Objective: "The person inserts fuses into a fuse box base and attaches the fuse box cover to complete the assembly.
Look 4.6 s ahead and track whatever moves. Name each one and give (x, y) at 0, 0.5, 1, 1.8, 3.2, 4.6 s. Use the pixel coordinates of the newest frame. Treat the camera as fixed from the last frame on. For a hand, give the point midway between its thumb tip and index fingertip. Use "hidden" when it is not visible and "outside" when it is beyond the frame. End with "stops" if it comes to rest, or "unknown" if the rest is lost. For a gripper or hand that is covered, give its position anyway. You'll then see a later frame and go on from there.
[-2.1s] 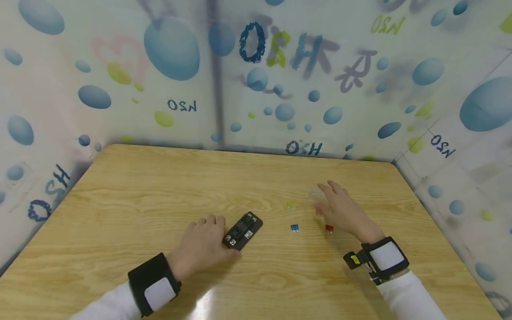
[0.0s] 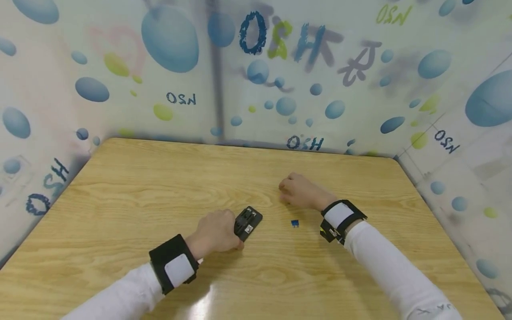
yellow blade fuse: hidden hidden hidden (292, 201) (285, 188) (249, 188)
right hand: (275, 192) (280, 201) (284, 203) (285, 198) (280, 183) (245, 185)

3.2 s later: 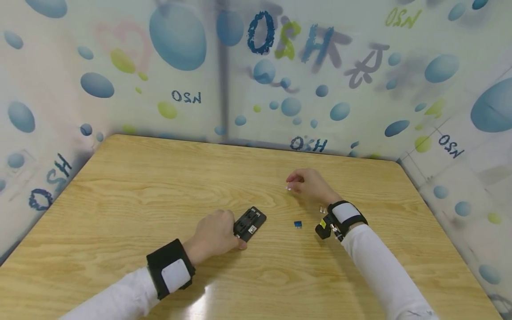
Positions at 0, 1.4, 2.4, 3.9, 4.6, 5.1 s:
yellow blade fuse: (289, 188) (254, 188) (235, 221) hidden (235, 224) (236, 224)
right hand: (284, 184) (249, 185) (234, 219) stops

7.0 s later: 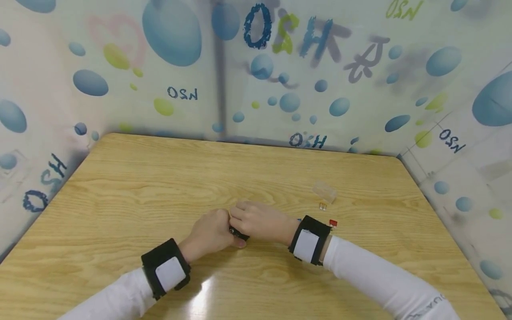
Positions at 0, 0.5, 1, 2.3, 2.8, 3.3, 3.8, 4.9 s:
right hand: (232, 223) (235, 223) (239, 218) (269, 195) (289, 200) (307, 206) (314, 209) (319, 210)

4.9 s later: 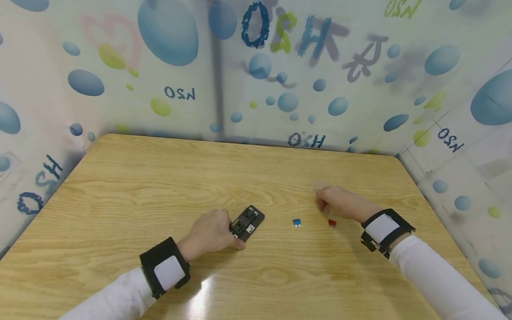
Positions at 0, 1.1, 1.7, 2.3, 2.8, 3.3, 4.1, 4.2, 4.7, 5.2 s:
orange blade fuse: hidden (322, 209) (318, 200) (313, 191) (304, 187) (286, 185) (262, 187) (258, 189) (247, 204) (244, 213)
right hand: (319, 210) (318, 207) (313, 199) (310, 191) (301, 186) (281, 183) (257, 185) (254, 187) (243, 203) (240, 212)

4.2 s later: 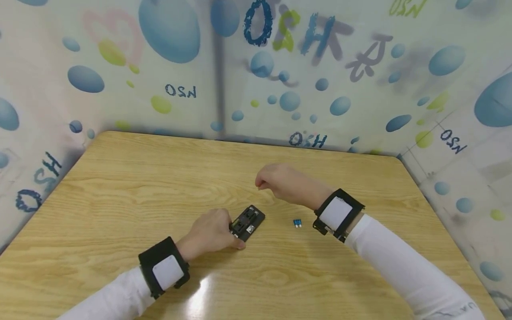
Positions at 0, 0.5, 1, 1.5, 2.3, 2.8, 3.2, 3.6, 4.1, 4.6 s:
orange blade fuse: (259, 188) (248, 204) (244, 213) (244, 213) hidden hidden hidden hidden hidden hidden
right hand: (254, 187) (244, 203) (241, 212) (240, 212) (245, 213) (244, 212) stops

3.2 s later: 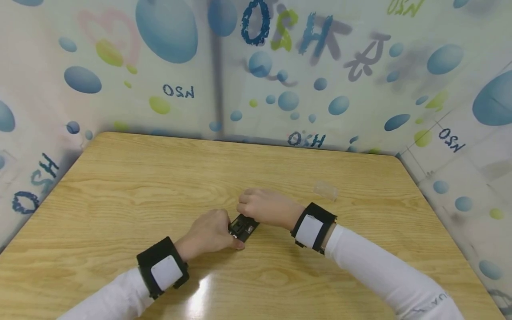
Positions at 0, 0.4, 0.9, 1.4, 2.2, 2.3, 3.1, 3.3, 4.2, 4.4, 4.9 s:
right hand: (242, 213) (242, 213) (242, 214) (239, 214) (239, 215) (239, 215) (243, 216) (241, 216) (243, 203) (251, 198) (271, 190)

